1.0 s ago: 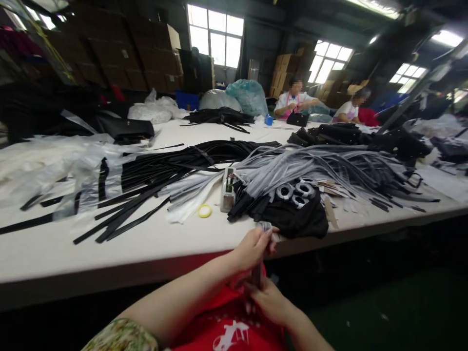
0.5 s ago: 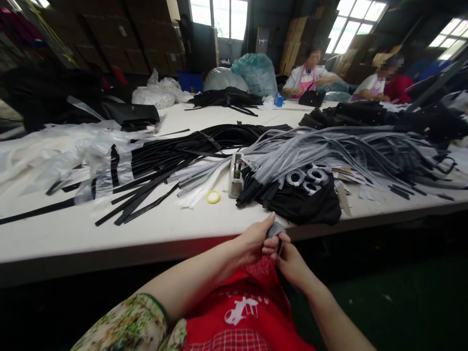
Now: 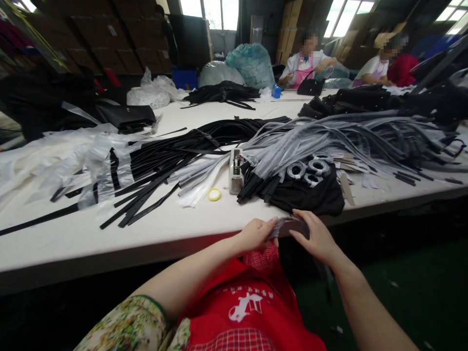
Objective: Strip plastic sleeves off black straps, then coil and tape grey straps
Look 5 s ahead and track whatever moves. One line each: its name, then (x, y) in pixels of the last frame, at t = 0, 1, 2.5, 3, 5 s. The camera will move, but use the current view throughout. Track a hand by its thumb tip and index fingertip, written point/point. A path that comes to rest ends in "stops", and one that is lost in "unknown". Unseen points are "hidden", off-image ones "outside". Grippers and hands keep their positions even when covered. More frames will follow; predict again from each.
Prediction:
black strap in translucent grey sleeve: (287, 226) (247, 226) (235, 268) (237, 260) hidden
left hand: (277, 220)/(275, 246) (255, 204)/(253, 232) (236, 245)/(240, 249) (238, 234)/(243, 240) unknown
right hand: (291, 231)/(289, 218) (264, 225)/(255, 226) (233, 267)/(234, 257) (241, 253)/(238, 258) (336, 191)/(332, 188)

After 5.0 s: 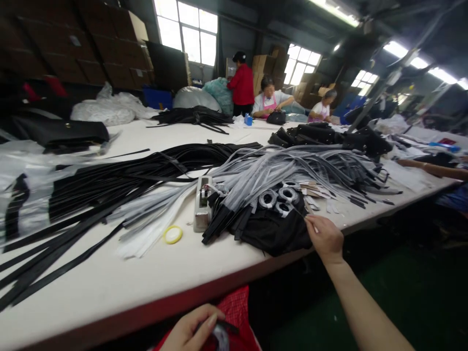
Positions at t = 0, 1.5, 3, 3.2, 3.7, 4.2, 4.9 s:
black strap in translucent grey sleeve: hidden outside outside outside outside outside (175, 314)
white paper strip: (306, 218) (221, 318) (217, 334) (217, 340) (208, 338) (204, 349) (174, 313)
right hand: (308, 224)/(304, 220) (241, 309)/(236, 306) (207, 323)/(215, 316) (214, 301)/(214, 323) (212, 320)/(212, 338) outside (204, 256)/(197, 247)

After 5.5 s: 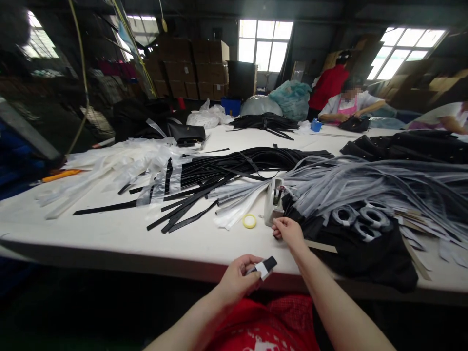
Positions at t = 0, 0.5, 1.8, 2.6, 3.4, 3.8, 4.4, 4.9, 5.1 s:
black strap in translucent grey sleeve: (262, 270) (259, 260) (350, 228) (355, 216) stops
black strap in translucent grey sleeve: hidden hidden hidden (338, 205) (370, 286) outside outside (332, 344) (339, 307)
white paper strip: (262, 270) (260, 259) (354, 234) hidden hidden hidden hidden hidden hidden
left hand: (266, 274)/(265, 265) (264, 266)/(262, 253) (295, 270)/(298, 252) (307, 256)/(310, 251) (332, 315)/(311, 326) (305, 300)/(297, 319) outside (307, 334)/(292, 350) (334, 289)/(328, 303)
right hand: (275, 214)/(276, 219) (264, 264)/(270, 275) (341, 238)/(343, 231) (326, 209)/(328, 217) (348, 318)/(333, 285) outside outside/(348, 346) outside/(338, 336) (334, 335)/(320, 331)

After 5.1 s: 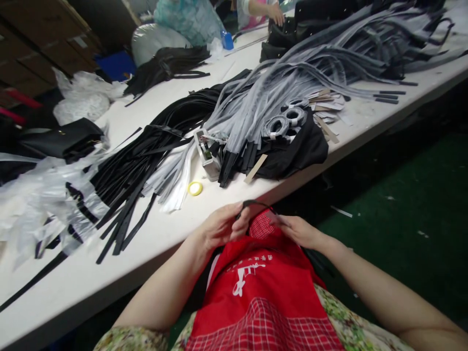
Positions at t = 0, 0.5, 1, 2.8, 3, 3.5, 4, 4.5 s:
black strap in translucent grey sleeve: (268, 209) (282, 213) (301, 202) (317, 215) (303, 202) (313, 179) (343, 178) (351, 164)
left hand: (247, 204)/(248, 216) (278, 212)/(275, 218) (309, 199)/(299, 211) unknown
right hand: (276, 225)/(269, 228) (285, 211)/(289, 231) (300, 209)/(293, 196) (323, 222)/(320, 204) (296, 240)/(289, 250) (308, 194)/(305, 188) (351, 179)/(345, 182) (341, 180)/(328, 189)

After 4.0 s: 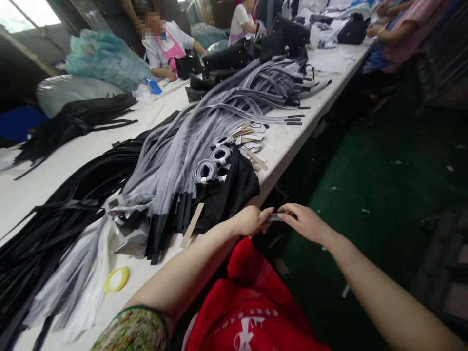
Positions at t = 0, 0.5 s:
black strap in translucent grey sleeve: (273, 216) (272, 205)
left hand: (276, 210)/(265, 232) (269, 184)/(280, 196)
right hand: (280, 215)/(279, 217) (269, 224)/(262, 236)

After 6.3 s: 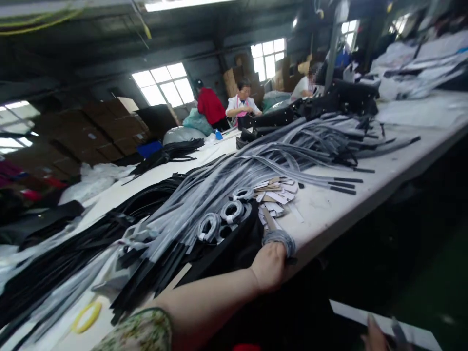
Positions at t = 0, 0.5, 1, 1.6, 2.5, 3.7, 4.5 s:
black strap in translucent grey sleeve: (279, 243) outside outside outside outside outside outside
white paper strip: hidden (270, 202) outside outside outside outside outside
left hand: (289, 271)/(287, 262) outside outside outside outside outside outside

